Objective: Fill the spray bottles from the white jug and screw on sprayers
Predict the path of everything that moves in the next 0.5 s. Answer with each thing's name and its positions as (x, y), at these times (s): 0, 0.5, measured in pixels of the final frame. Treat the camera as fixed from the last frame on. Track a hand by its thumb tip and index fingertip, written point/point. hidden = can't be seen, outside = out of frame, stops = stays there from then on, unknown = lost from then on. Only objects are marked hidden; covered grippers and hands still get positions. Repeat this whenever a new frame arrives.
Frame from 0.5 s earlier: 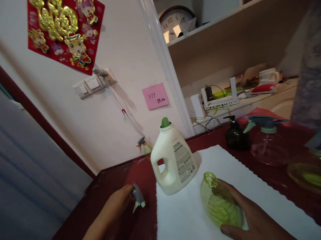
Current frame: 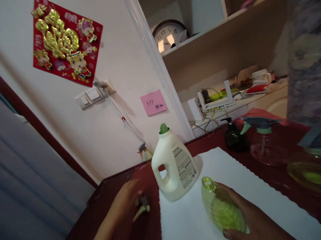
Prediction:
left hand: (140, 191)/(142, 180) (164, 164)/(162, 163)

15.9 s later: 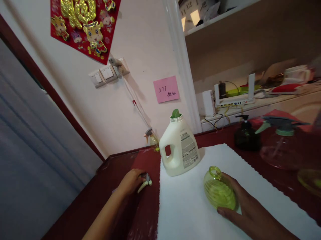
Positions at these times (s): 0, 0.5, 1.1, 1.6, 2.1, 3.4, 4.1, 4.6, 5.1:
ribbed yellow-green bottle: (220, 191) (218, 189) (218, 189) (216, 188) (218, 188) (226, 194) (223, 192) (220, 191) (220, 191)
grey sprayer head with pale green trigger: (146, 179) (144, 175) hidden (223, 136) (226, 157) (219, 166) (212, 163) (208, 161) (208, 161)
left hand: (144, 179)/(148, 175) (138, 176)/(143, 165) (180, 120)/(162, 107) (204, 143)/(191, 128) (216, 162)/(202, 146) (224, 175)/(212, 165) (216, 172)/(219, 166) (216, 170)/(217, 163) (223, 171)/(220, 163)
right hand: (221, 202)/(217, 174) (222, 205)/(218, 173) (223, 207)/(215, 171) (223, 207)/(215, 170) (224, 207)/(214, 168) (224, 204)/(216, 174) (238, 175)/(235, 150) (219, 162)/(213, 161) (219, 164)/(216, 163)

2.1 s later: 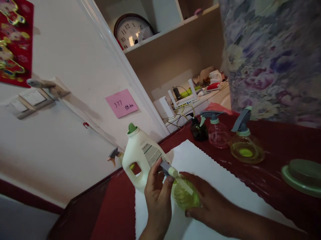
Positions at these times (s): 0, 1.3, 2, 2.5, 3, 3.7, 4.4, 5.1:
ribbed yellow-green bottle: (185, 193) (193, 195) (183, 200) (181, 201) stops
grey sprayer head with pale green trigger: (169, 170) (174, 175) (169, 174) (164, 174) stops
left hand: (170, 173)/(159, 159) (180, 182)/(171, 175) (174, 181)/(177, 173) (173, 180)/(176, 171) (178, 179)/(176, 171) (176, 179)/(178, 170) (175, 179)/(178, 170) (178, 181)/(176, 167)
right hand: (192, 212)/(179, 174) (193, 208)/(183, 178) (191, 177)/(185, 152) (172, 172)/(169, 172) (173, 174)/(171, 173) (174, 173)/(172, 171) stops

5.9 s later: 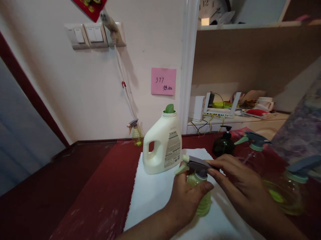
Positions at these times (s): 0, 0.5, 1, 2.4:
ribbed yellow-green bottle: (202, 197) (201, 197) (197, 190) (226, 149)
grey sprayer head with pale green trigger: (197, 165) (197, 164) (187, 160) (215, 127)
left hand: (213, 183)/(205, 165) (210, 183)/(205, 169) (201, 205)/(204, 172) (236, 153)/(226, 141)
right hand: (209, 170)/(201, 165) (208, 169)/(200, 164) (211, 159)/(201, 145) (212, 205)/(215, 200)

